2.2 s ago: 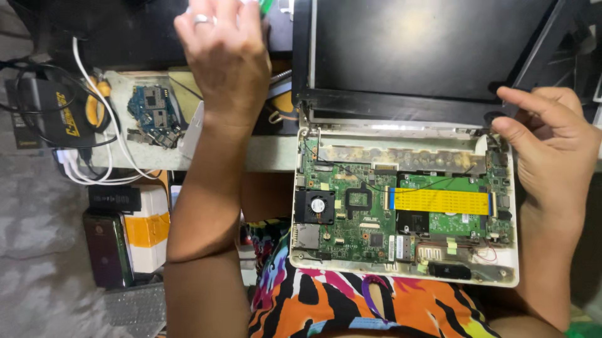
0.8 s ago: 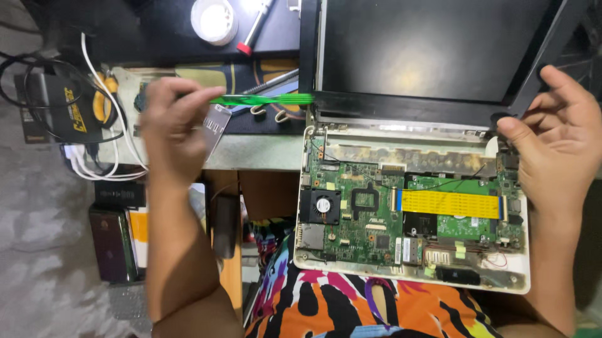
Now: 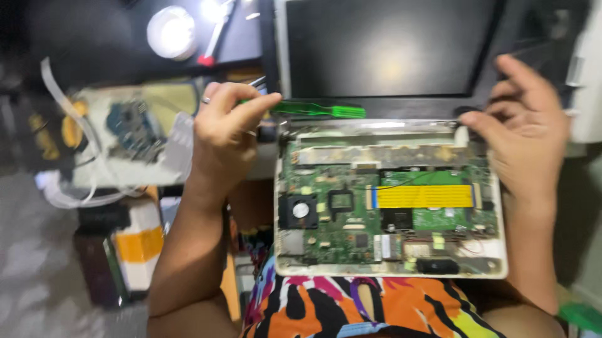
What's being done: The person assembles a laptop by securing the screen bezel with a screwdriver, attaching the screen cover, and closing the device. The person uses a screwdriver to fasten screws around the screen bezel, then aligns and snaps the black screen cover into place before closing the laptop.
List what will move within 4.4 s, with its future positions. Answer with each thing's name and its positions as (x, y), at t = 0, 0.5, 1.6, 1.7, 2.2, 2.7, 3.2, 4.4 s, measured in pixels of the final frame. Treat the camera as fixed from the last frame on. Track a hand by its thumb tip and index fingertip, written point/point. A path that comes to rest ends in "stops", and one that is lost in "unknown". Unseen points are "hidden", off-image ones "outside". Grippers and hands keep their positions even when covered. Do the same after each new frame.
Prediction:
green toothbrush: (296, 108) (394, 65) (341, 100) (283, 93) outside outside stops
black screen bezel: (374, 109) (388, 110) (375, 113) (372, 113) (374, 111) (389, 107) (485, 80) (430, 88)
left hand: (247, 117)/(272, 95) (352, 78)/(390, 59) (288, 112)/(312, 101) (239, 98)/(259, 91) (188, 33)/(191, 24) (241, 67)/(254, 46) (381, 73)/(405, 47) (311, 104)/(304, 56)
right hand: (463, 118)/(503, 65) (452, 125)/(489, 68) (452, 122)/(471, 83) (453, 126)/(468, 87) (465, 118)/(464, 85) (505, 92)/(517, 91) (554, 100)/(572, 72) (583, 70)/(581, 74)

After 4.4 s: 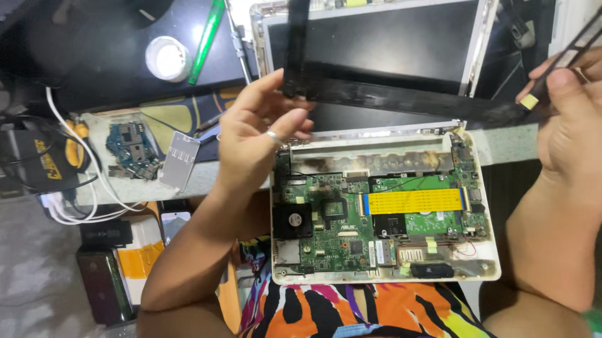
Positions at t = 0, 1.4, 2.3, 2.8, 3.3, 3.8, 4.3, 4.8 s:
black screen bezel: (414, 101) (378, 114) (395, 99) (392, 101) (474, 79) (463, 25) (405, 65) (393, 91)
left hand: (302, 117)/(295, 76) (273, 112)/(270, 95) (276, 97)/(275, 81) (277, 100)/(276, 84) (296, 81)/(296, 43) (369, 107)/(390, 69) (274, 50)/(277, 35) (274, 45)/(277, 29)
right hand: (557, 82)/(556, 86) (499, 68)/(535, 29) (518, 77)/(544, 13) (510, 79)/(529, 28) outside (429, 137)/(424, 99) (517, 28)/outside (505, 75)/(526, 67)

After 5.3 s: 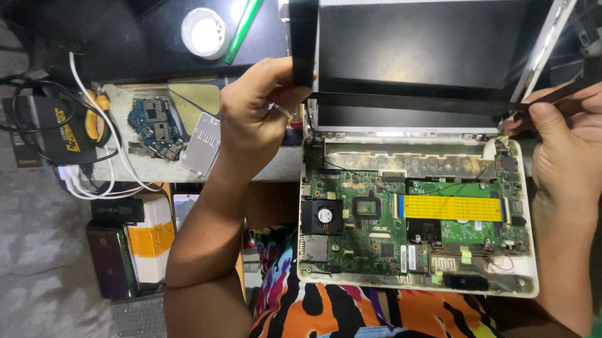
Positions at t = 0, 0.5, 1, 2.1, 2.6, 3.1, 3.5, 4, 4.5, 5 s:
black screen bezel: (419, 103) (404, 120) (408, 126) (411, 130) (412, 129) (415, 125) (412, 128) (414, 135) (405, 134) (397, 132)
left hand: (304, 87)/(308, 69) (290, 113)/(293, 91) (300, 124)/(304, 108) (306, 123)/(308, 112) (303, 120)/(304, 113) (304, 120)/(306, 109) (305, 125)/(286, 69) (309, 128)/(299, 84) (311, 121)/(306, 89) (299, 119)/(289, 93)
right hand: (535, 106)/(546, 112) (519, 116)/(534, 119) (526, 128)/(537, 122) (527, 132)/(534, 131) (530, 133)/(537, 130) (540, 122)/(541, 124) (527, 128)/(542, 126) (524, 134)/(549, 111) (513, 130)/(541, 113) (497, 126)/(521, 115)

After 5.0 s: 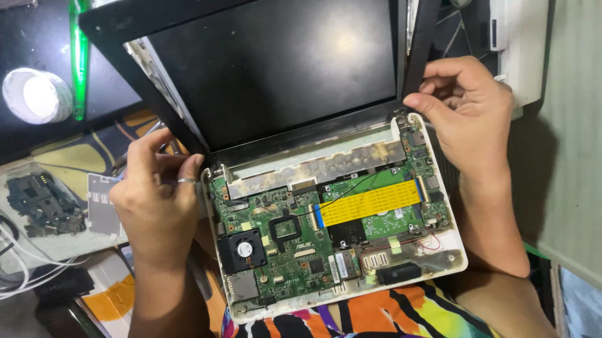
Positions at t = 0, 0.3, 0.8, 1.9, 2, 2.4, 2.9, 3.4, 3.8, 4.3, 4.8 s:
white laptop with exposed motherboard: (318, 181) (318, 181) (318, 181) (318, 181) (318, 181) (318, 181) (323, 188) (320, 191) (313, 181) (307, 182) (302, 182)
left hand: (196, 155)/(168, 135) (191, 154)/(160, 140) (192, 157)/(171, 135) (200, 152)/(195, 161) (203, 149)/(198, 163) (162, 69)/(131, 47) (155, 17)/outside (152, 17)/outside (165, 40)/outside (160, 38)/outside (157, 6)/outside
right hand: (408, 97)/(426, 80) (401, 99)/(424, 88) (401, 102)/(420, 70) (414, 66)/(425, 41) (414, 66)/(427, 42) (413, 64)/(438, 2) outside outside outside outside outside

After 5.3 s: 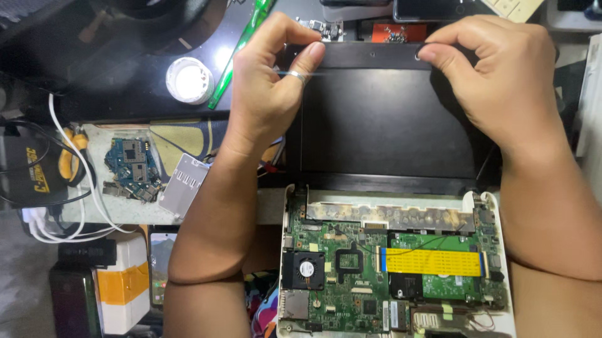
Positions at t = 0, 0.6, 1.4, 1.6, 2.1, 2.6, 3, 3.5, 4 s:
left hand: (322, 48)/(314, 45) (317, 58)/(319, 38) (305, 65)/(308, 40) (305, 58)/(303, 42) (322, 68)/(318, 48) stops
right hand: (436, 55)/(438, 49) (436, 59)/(437, 51) (349, 52)/(353, 41) (351, 52)/(355, 39) (378, 59)/(380, 51) (451, 63)/(447, 59) (516, 60)/(513, 54) (535, 85)/(535, 75) (550, 98)/(549, 95)

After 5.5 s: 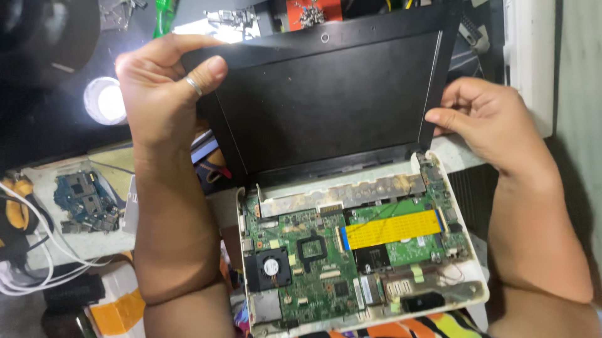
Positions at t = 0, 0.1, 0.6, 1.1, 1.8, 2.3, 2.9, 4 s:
black screen bezel: (337, 164) (335, 164) (337, 170) (328, 172) (333, 174) (335, 167) (330, 169) (356, 166)
left hand: (225, 62)/(213, 41) (222, 70)/(212, 46) (230, 71)/(224, 52) (218, 80)/(199, 92) (239, 144)/(220, 119) (250, 178)/(231, 133) (272, 180)/(181, 109) (326, 183)/(349, 167)
right hand: (431, 113)/(438, 109) (432, 122)/(441, 113) (424, 110)/(461, 34) (359, 56)/(381, 40) (367, 64)/(384, 43) (369, 65)/(386, 43) (380, 52)/(398, 28) (370, 51)/(387, 28)

